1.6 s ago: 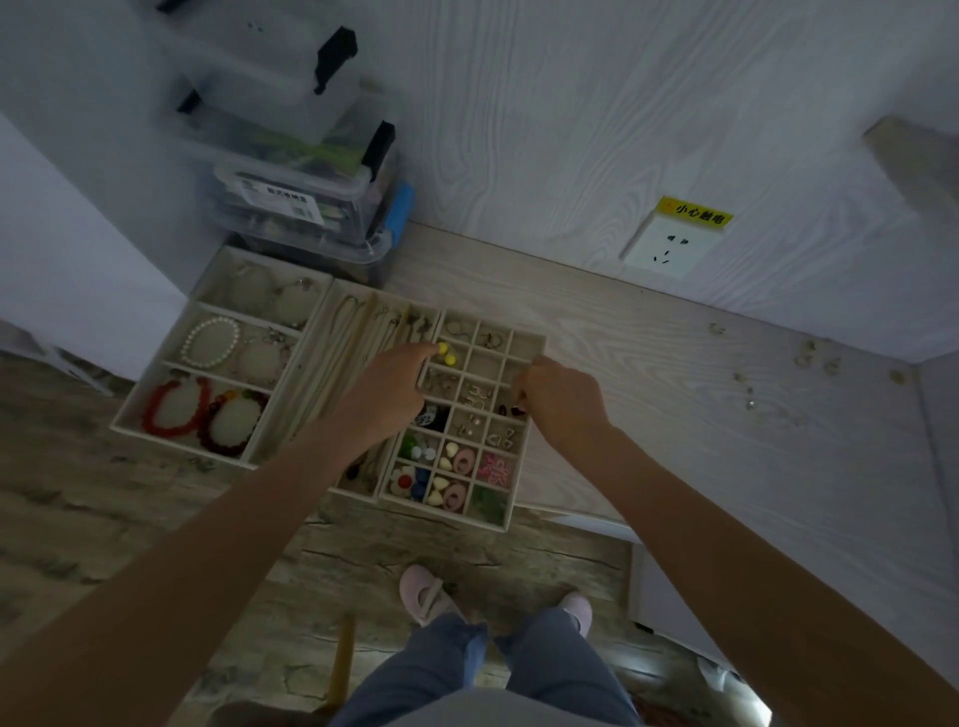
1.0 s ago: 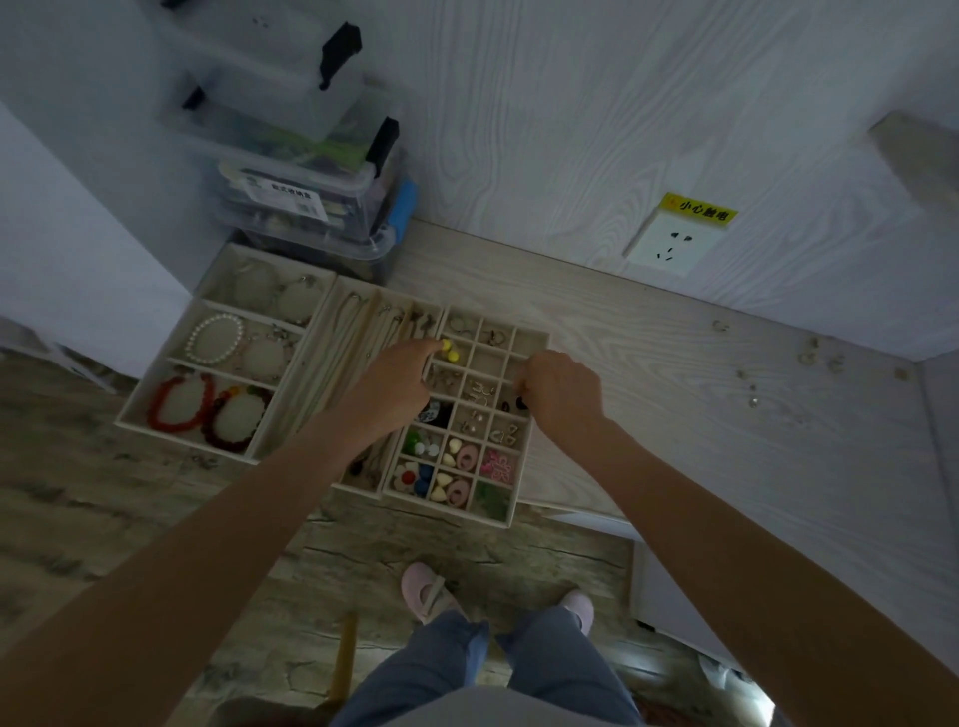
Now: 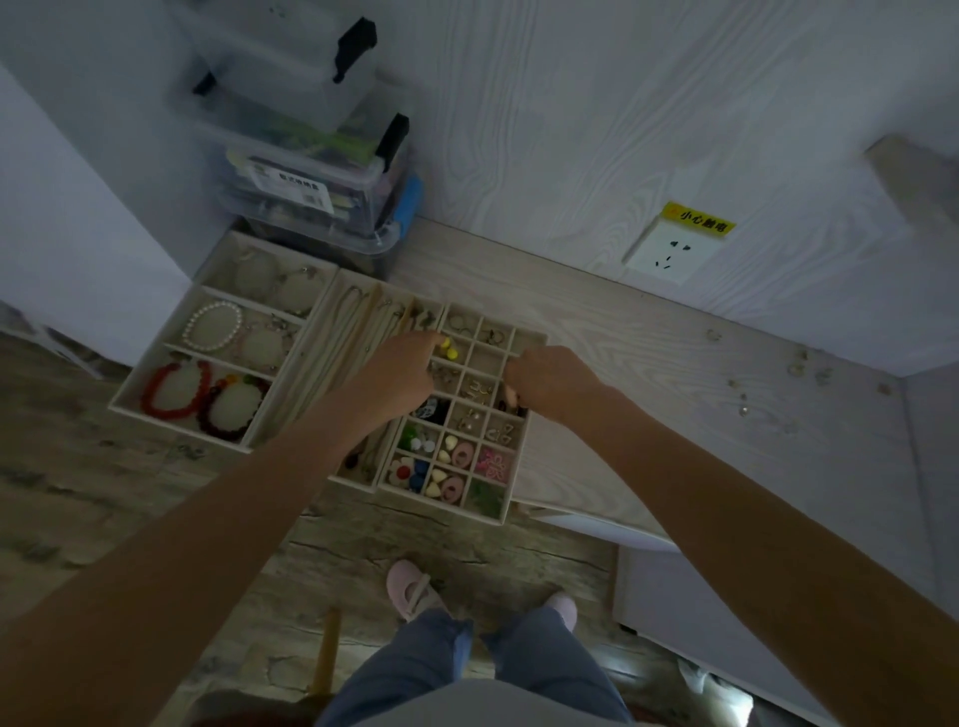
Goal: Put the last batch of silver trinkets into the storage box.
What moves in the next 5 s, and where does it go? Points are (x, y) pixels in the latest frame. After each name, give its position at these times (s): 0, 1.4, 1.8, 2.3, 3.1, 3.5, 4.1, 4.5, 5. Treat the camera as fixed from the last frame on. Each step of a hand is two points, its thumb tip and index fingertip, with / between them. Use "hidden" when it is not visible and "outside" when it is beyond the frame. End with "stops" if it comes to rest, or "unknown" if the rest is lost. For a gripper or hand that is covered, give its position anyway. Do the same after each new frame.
small silver hoop earring: (713, 334) (713, 334) hidden hidden (745, 341) (697, 338) (487, 330) (509, 358) hidden
small silver hoop earring: (823, 375) (823, 375) hidden hidden hidden (729, 355) (568, 348) (560, 362) (587, 364)
left hand: (422, 369)/(445, 329) (599, 346)/(601, 332) (721, 374)/(741, 327) (709, 352)/(717, 343) (748, 348)/(749, 337) (693, 351)/(706, 333) (487, 335)/(492, 327) (517, 366)/(511, 351) (521, 361)/(519, 354)
right hand: (524, 392)/(517, 398) (697, 378)/(672, 371) (798, 400)/(818, 366) (789, 400)/(799, 367) (822, 351)/(804, 352) (732, 358)/(718, 351) (572, 354)/(562, 344) (566, 369)/(558, 356) (592, 370)/(586, 357)

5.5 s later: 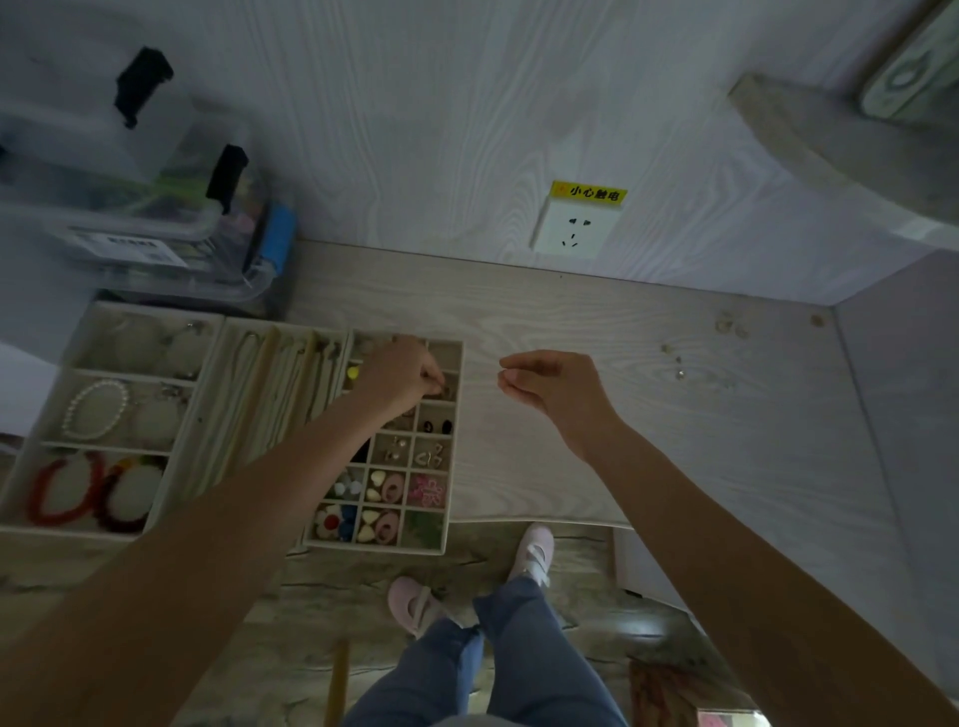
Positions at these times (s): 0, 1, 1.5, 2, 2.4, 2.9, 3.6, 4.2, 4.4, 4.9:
small silver hoop earring: (501, 370) (459, 391) (435, 394) (424, 398) (432, 400) (442, 410) hidden hidden hidden hidden
left hand: (442, 385)/(445, 382) (458, 386)/(456, 384) (433, 389)/(436, 407) (421, 395)/(430, 406) (416, 390)/(422, 397) (415, 414)/(436, 408) (404, 403)/(430, 402) (391, 408)/(417, 378) stops
right hand: (508, 378)/(501, 365) (468, 399)/(466, 387) (443, 394)/(436, 393) (433, 393)/(425, 386) (443, 400)/(437, 400) (455, 401)/(457, 403) (440, 404)/(438, 404) stops

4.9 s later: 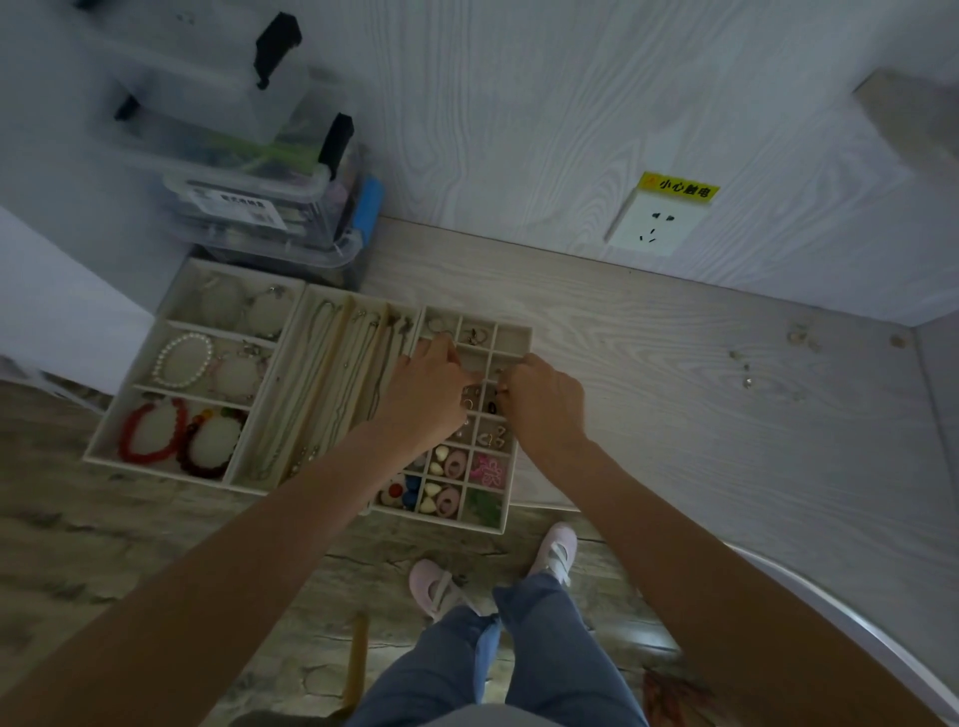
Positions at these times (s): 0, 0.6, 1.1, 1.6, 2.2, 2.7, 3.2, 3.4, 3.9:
left hand: (459, 389)/(491, 362) (467, 392)/(503, 359) (466, 393)/(499, 366) (469, 395)/(499, 369) (499, 384)/(494, 374) (493, 383)/(480, 374) (494, 382)/(482, 379) (497, 382)/(482, 374) (488, 381)/(479, 372)

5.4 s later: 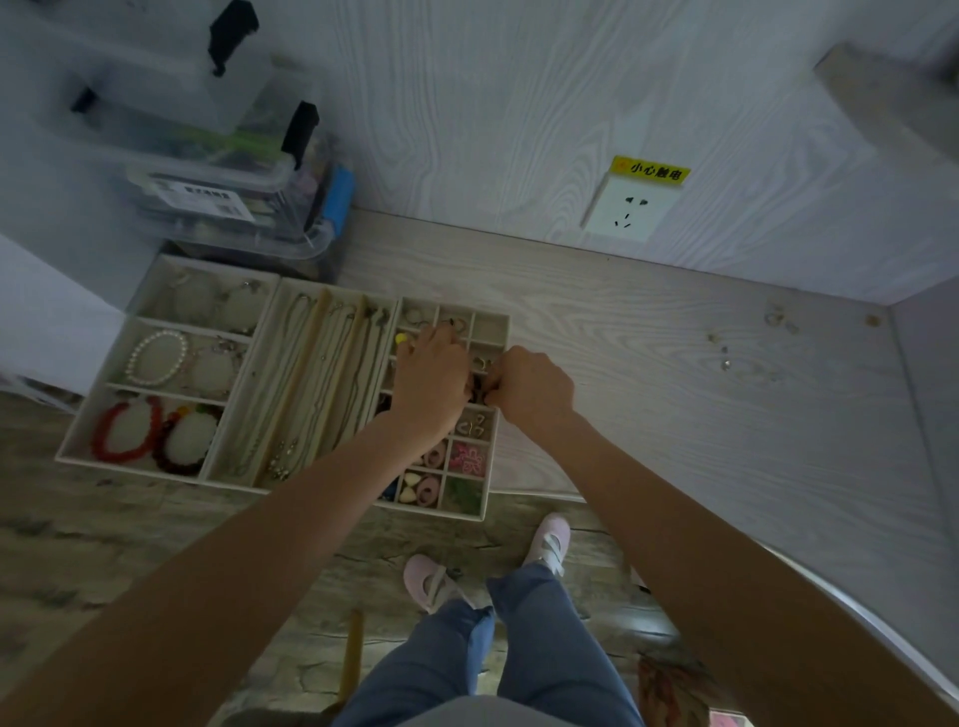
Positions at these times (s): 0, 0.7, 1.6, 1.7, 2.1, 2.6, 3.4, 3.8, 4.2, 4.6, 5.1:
silver ring-shaped trinket: (773, 316) (773, 316) (773, 316) (773, 316) (773, 316) (773, 316) (773, 316) (773, 316) (771, 324) (765, 341) (780, 345)
small shiny stud earring: (725, 363) (725, 363) (725, 363) (725, 363) (725, 363) (725, 363) (725, 363) (725, 363) (725, 363) (724, 346) (721, 343)
left hand: (468, 378)/(463, 367) (464, 382)/(465, 382) (473, 401)/(487, 390) (473, 402)/(490, 391) (456, 384)/(473, 377) (467, 388)/(470, 370) (705, 345)/(694, 331) (736, 374)/(734, 309) (731, 370)/(723, 314) (725, 359)/(722, 331) (715, 334)/(709, 329)
right hand: (496, 389)/(488, 388) (499, 384)/(489, 383) (495, 380)/(495, 386) (499, 379)/(496, 384) (492, 381)/(489, 382) (495, 379)/(488, 381) (758, 366)/(758, 343) (783, 340)/(788, 290) (785, 335)/(769, 328) (778, 347)/(765, 337) (782, 343)/(776, 333)

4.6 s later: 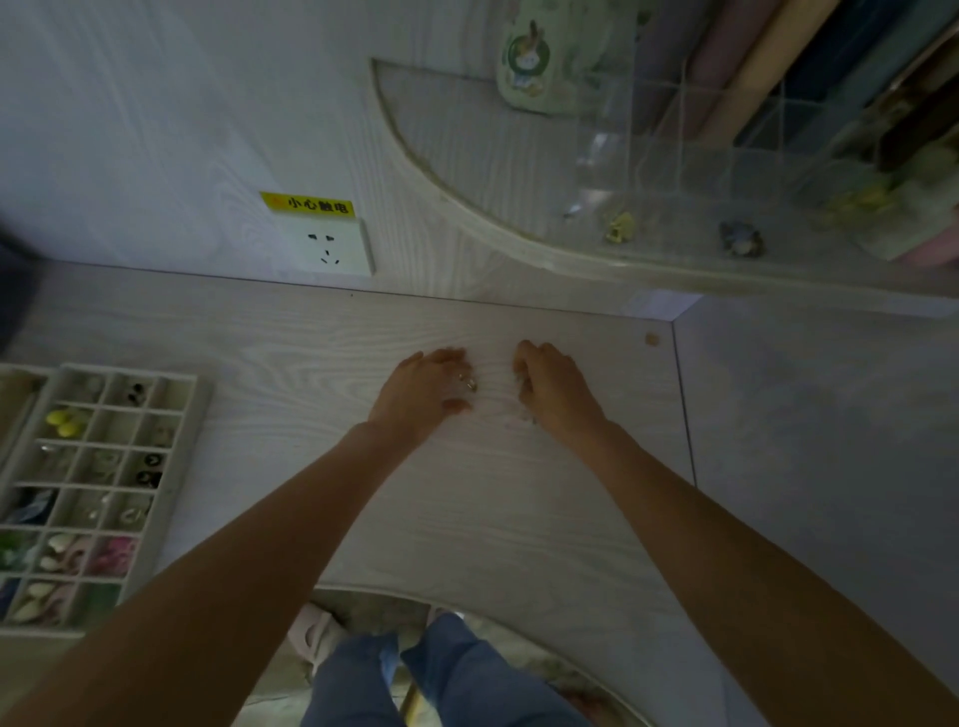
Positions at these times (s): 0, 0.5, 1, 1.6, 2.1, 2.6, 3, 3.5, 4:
silver ring-shaped trinket: (520, 375) (530, 379) (528, 352) (333, 367) (74, 419) (86, 473) (118, 495) (124, 502) (129, 508)
small shiny stud earring: (469, 385) (466, 382) (479, 366) (320, 370) (46, 429) (17, 464) hidden hidden hidden
left hand: (469, 400)/(474, 367) (459, 373)/(458, 366) (468, 369)/(494, 360) (337, 368)/(332, 367) (76, 422)/(43, 441) (22, 464)/(47, 453) (10, 492)/(44, 433) (2, 490)/(35, 434) outside/(25, 435)
right hand: (532, 381)/(520, 370) (533, 377)/(523, 367) (524, 359)/(521, 341) (335, 378)/(324, 359) (86, 421)/(72, 425) (90, 468)/(90, 471) (131, 491)/(122, 501) (128, 500)/(114, 508) (122, 489)/(124, 483)

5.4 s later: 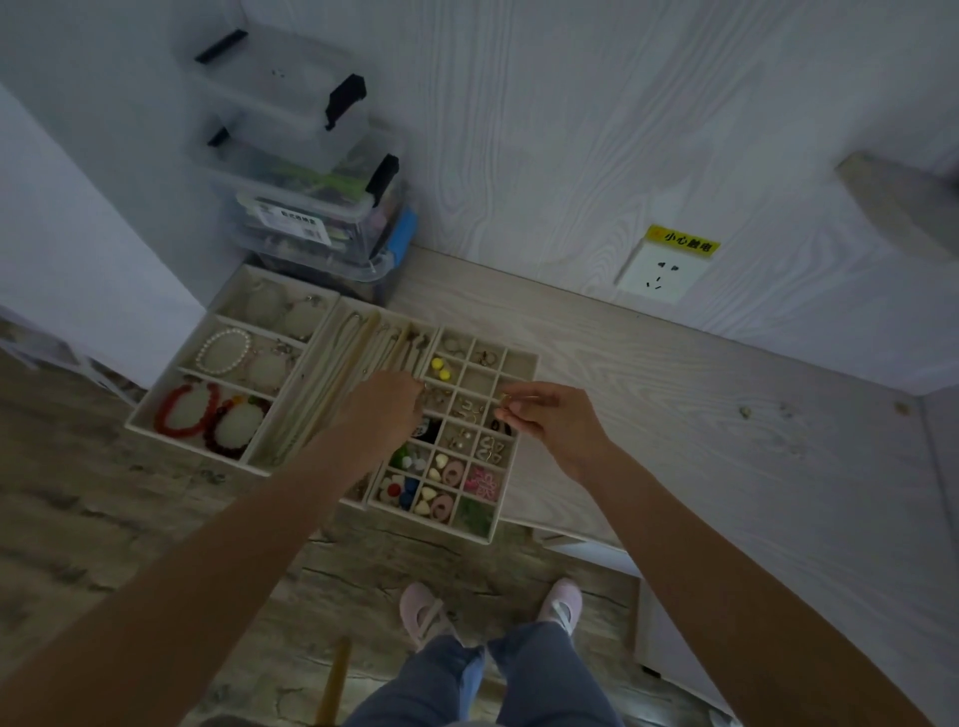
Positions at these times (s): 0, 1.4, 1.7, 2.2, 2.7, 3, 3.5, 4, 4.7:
small shiny stud earring: hidden hidden hidden (439, 354) (452, 362) (499, 356) (482, 371) (471, 378) (478, 380)
left hand: (414, 398)/(417, 391) (420, 384)/(415, 381) (420, 381)/(413, 382) (412, 320)/(442, 345) (431, 298)/(489, 333) (421, 366)/(435, 339) (419, 375)/(434, 338) (418, 373)/(439, 341) (421, 375)/(444, 345)
right hand: (514, 410)/(503, 394) (456, 327)/(454, 327) (458, 337)/(456, 335) (466, 325)/(449, 317) (453, 367)/(440, 361) (500, 364)/(498, 360) (488, 371)/(481, 373) stops

